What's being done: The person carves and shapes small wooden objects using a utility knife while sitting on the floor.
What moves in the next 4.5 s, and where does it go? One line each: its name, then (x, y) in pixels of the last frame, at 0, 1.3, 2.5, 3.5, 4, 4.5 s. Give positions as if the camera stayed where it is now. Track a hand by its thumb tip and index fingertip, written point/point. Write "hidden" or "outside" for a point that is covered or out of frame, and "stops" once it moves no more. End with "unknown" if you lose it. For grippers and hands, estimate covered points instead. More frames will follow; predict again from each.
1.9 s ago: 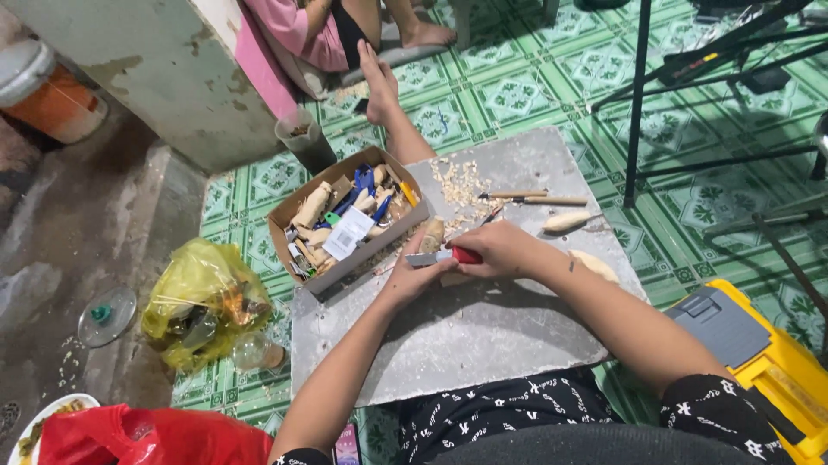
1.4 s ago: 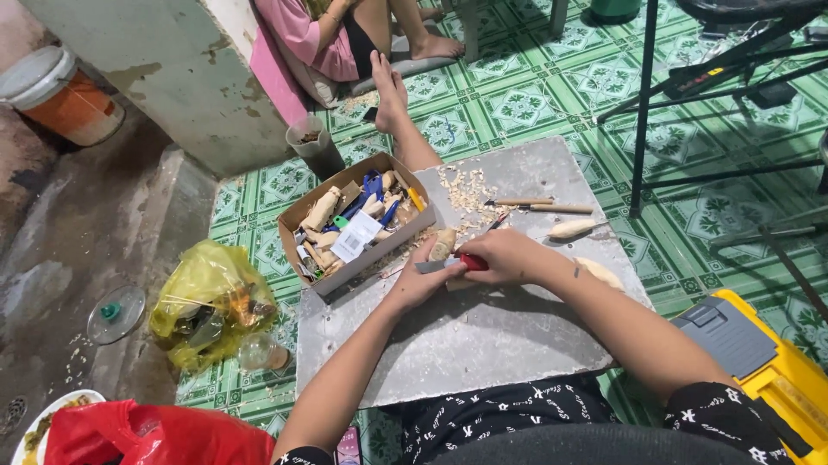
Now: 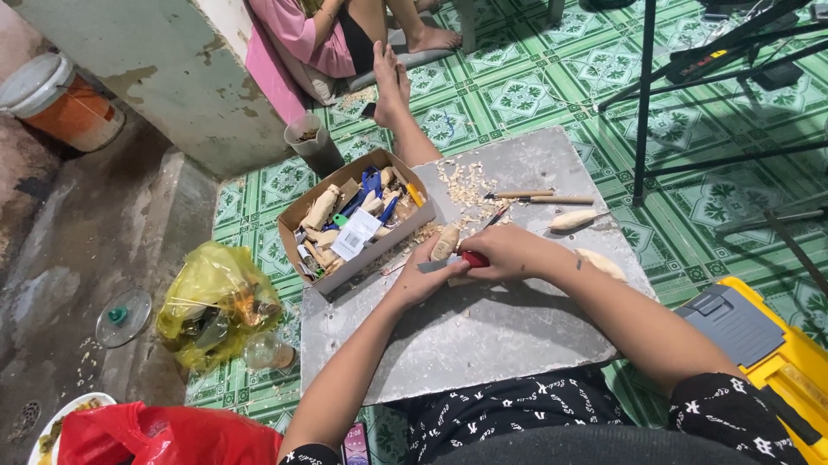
red-handled utility knife: (463, 258) (465, 259) (466, 259) (466, 248) (467, 243) (470, 217)
tapered carved wood piece: (445, 243) (448, 243) (449, 244) (452, 233) (476, 219) (476, 219)
faceted cylindrical wood piece: (462, 280) (462, 280) (462, 280) (462, 280) (472, 273) (453, 250)
left hand: (471, 267)/(459, 251) (472, 267)/(457, 253) (475, 269)/(459, 252) (478, 256)/(456, 221) (479, 295)/(455, 272) (461, 260)/(459, 243)
right hand: (473, 273)/(475, 261) (475, 273)/(476, 260) (476, 273)/(478, 260) (471, 259)/(471, 245) (471, 253)/(468, 237) (469, 226)/(456, 201)

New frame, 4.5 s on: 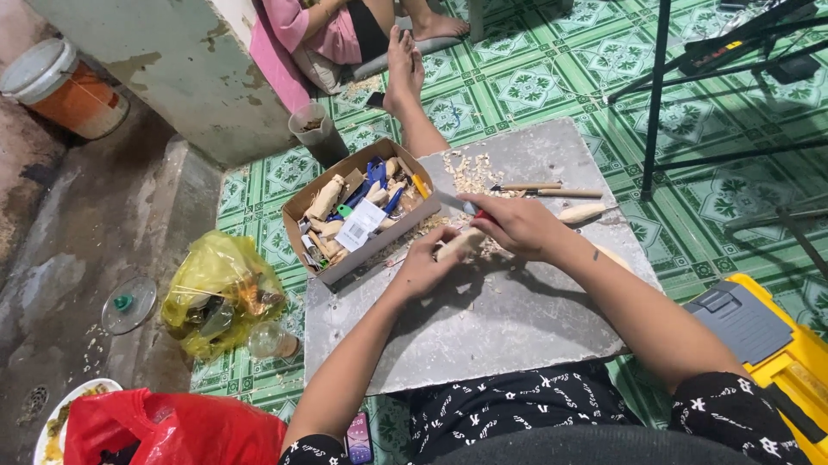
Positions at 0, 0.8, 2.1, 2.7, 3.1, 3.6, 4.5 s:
red-handled utility knife: (475, 211) (473, 218) (472, 230) (466, 242) stops
faceted cylindrical wood piece: (458, 244) (438, 230) (435, 235) (440, 239) (438, 236) (431, 234) (429, 232)
left hand: (465, 254)/(464, 236) (448, 236)/(436, 217) (453, 238)/(449, 234) (472, 255)/(457, 240) (471, 251)/(446, 249) (469, 245)/(445, 247) (442, 225)/(436, 245)
right hand: (474, 219)/(461, 194) (476, 231)/(457, 198) (475, 244)/(465, 213) (475, 254)/(455, 229) (477, 251)/(458, 226) (468, 248)/(460, 223) (469, 252)/(458, 225)

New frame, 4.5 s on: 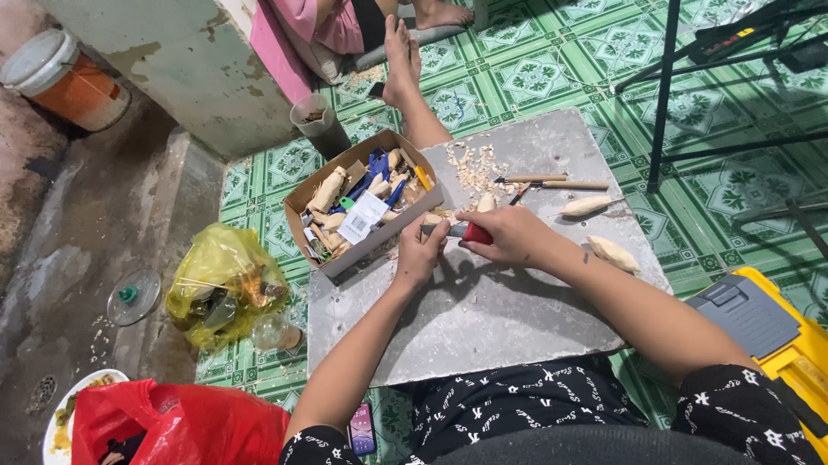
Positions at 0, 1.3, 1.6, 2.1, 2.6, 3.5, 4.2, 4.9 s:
left hand: (446, 217)/(440, 238) (446, 219)/(445, 235) (445, 218)/(444, 233) (446, 218)/(446, 231) (456, 229)/(452, 235) (456, 221)/(438, 232) (464, 235)/(455, 230) (468, 241)/(462, 232)
right hand: (472, 244)/(462, 217) (484, 240)/(466, 211) (480, 238)/(463, 207) (478, 236)/(462, 206) (476, 248)/(460, 217) (475, 229)/(469, 194) (473, 243)/(465, 215) (479, 247)/(467, 224)

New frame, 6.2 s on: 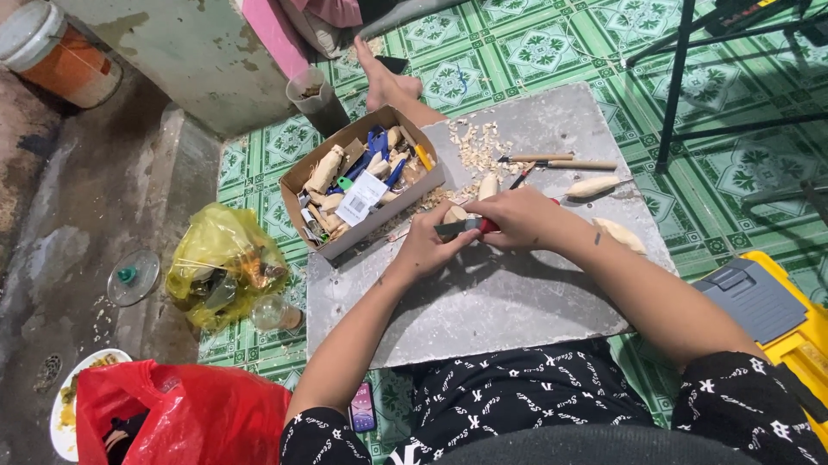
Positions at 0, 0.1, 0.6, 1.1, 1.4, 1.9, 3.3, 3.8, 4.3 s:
faceted cylindrical wood piece: (453, 218) (453, 219) (449, 218) (443, 218) (442, 219) (443, 217) (437, 212) (437, 211) (424, 206)
left hand: (477, 234)/(459, 224) (476, 234)/(458, 225) (480, 234)/(460, 223) (472, 231)/(461, 216) (470, 230)/(461, 216) (473, 231)/(465, 216) (469, 210)/(449, 219) (463, 211)/(451, 219) (444, 200)/(438, 210)
right hand: (484, 236)/(476, 216) (483, 237)/(478, 219) (483, 233)/(455, 198) (477, 233)/(446, 199) (479, 234)/(447, 201) (478, 233)/(446, 199) (475, 222)/(451, 176) stops

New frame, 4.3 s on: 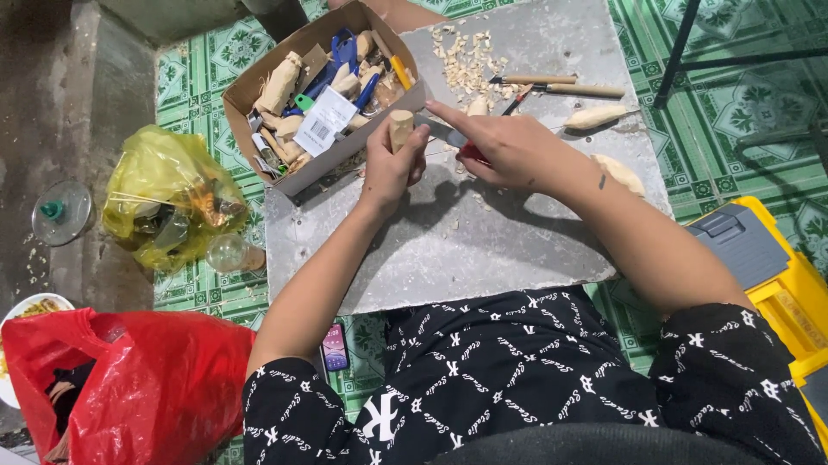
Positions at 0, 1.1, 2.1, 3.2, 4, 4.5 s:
red-handled utility knife: (464, 146) (456, 131) (465, 128) (453, 135) (450, 134) (445, 130)
faceted cylindrical wood piece: (401, 130) (380, 125) (395, 128) (399, 128) (386, 128) (380, 126)
left hand: (425, 123)/(418, 135) (407, 114)/(401, 125) (421, 123)/(414, 132) (431, 131)/(418, 125) (416, 122)/(410, 122) (410, 117)/(405, 117)
right hand: (467, 155)/(433, 98) (475, 149)/(455, 110) (489, 148)/(447, 94) (471, 150)/(431, 104) (462, 151)/(428, 115) (467, 148)/(431, 112)

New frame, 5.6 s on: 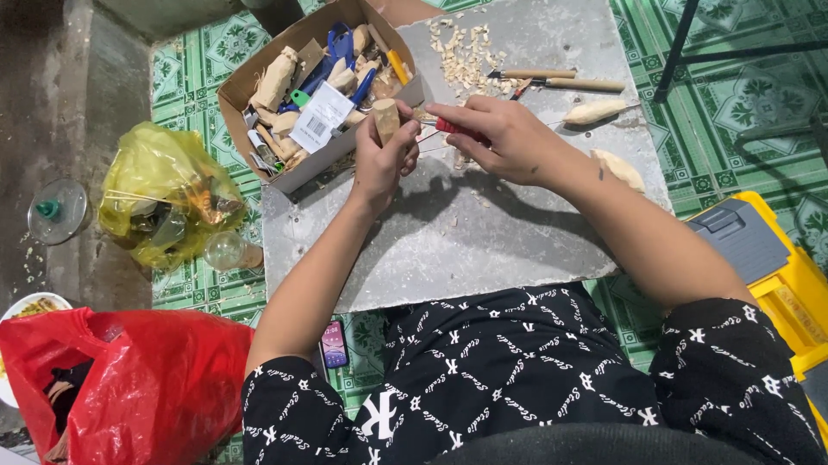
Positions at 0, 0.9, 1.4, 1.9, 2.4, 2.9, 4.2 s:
red-handled utility knife: (440, 125) (443, 142) (444, 140) (445, 136) (449, 126) (444, 138) (445, 139)
faceted cylindrical wood piece: (387, 120) (411, 131) (408, 133) (401, 130) (366, 121) (389, 124) (400, 123)
left hand: (414, 121)/(410, 113) (451, 150)/(431, 126) (457, 147)/(427, 134) (458, 138)/(422, 130) (412, 117)/(387, 119) (396, 116)/(403, 110) (400, 114)/(413, 110)
right hand: (450, 135)/(428, 104) (453, 158)/(434, 117) (455, 152)/(432, 110) (456, 150)/(434, 103) (458, 140)/(450, 89) (454, 154)/(441, 113) (454, 157)/(445, 123)

